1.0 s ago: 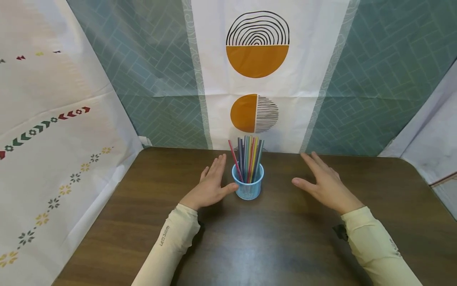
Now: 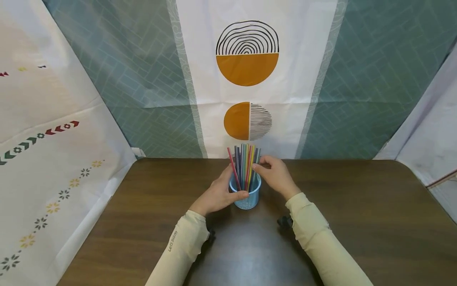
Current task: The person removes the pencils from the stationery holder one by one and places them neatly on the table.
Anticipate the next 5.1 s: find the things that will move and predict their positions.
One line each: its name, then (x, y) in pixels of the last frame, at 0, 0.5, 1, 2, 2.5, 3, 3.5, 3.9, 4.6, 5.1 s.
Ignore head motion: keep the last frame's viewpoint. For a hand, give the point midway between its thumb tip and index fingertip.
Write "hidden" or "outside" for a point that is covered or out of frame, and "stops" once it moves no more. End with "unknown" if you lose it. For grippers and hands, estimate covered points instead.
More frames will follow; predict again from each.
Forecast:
green pencil: (256, 171) (256, 171) (259, 171) (272, 161) (288, 159) (295, 165) (298, 172) (304, 180) (302, 190) (302, 194)
right hand: (252, 167) (254, 168) (257, 169) (269, 152) (283, 146) (291, 146) (293, 153) (300, 162) (297, 171) (297, 179)

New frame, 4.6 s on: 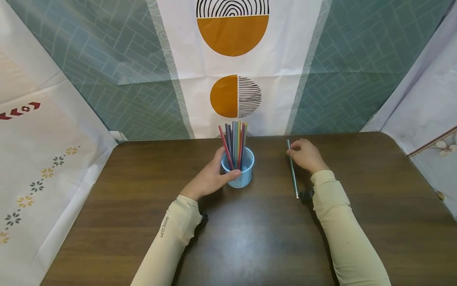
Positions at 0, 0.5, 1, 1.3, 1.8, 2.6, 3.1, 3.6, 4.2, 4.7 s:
right hand: (287, 150) (288, 158) (288, 161) (288, 161) (288, 161) (242, 148) (246, 148) (249, 148) (251, 147) (255, 141)

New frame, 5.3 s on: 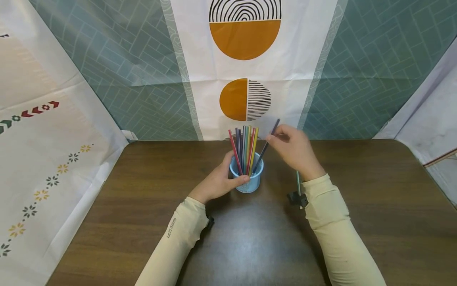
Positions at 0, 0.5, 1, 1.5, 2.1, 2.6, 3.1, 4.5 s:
dark navy pencil: (265, 149) (278, 141) (282, 138) (292, 134) (298, 135) (317, 145) (312, 162) (302, 179)
right hand: (268, 138) (280, 132) (287, 128) (297, 126) (306, 126) (314, 124) (309, 145) (301, 164)

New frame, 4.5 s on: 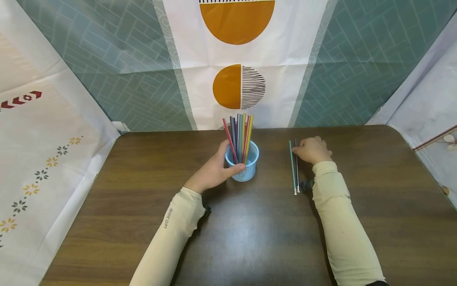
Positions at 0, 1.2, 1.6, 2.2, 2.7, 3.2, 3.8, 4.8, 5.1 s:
right hand: (296, 153) (297, 157) (297, 157) (297, 158) (296, 157) (284, 137) (248, 139) (252, 139) (257, 135)

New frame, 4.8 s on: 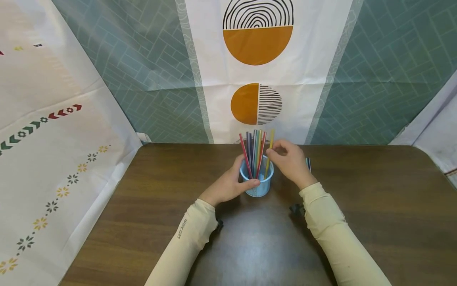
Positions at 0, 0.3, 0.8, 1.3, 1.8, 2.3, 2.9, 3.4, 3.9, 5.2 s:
yellow pencil: (269, 156) (272, 153) (276, 147) (289, 137) (314, 129) (328, 127) (338, 135) (335, 151) (335, 168) (327, 181)
right hand: (268, 152) (272, 149) (275, 142) (288, 132) (309, 125) (323, 125) (331, 125) (338, 125) (332, 143) (321, 160)

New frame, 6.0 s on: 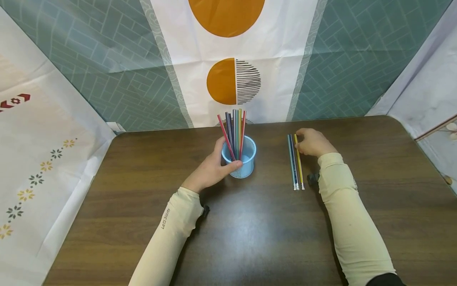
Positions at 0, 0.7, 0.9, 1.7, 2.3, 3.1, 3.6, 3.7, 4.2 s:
yellow pencil: (299, 161) (295, 161) (295, 161) (289, 158) stops
red pencil: (243, 137) (243, 137) (243, 137) (243, 137) (243, 137) (242, 137) (244, 137) (245, 137) (252, 135)
right hand: (295, 139) (293, 139) (294, 139) (290, 128) (267, 122) (243, 127) (243, 131) (244, 131) (250, 130)

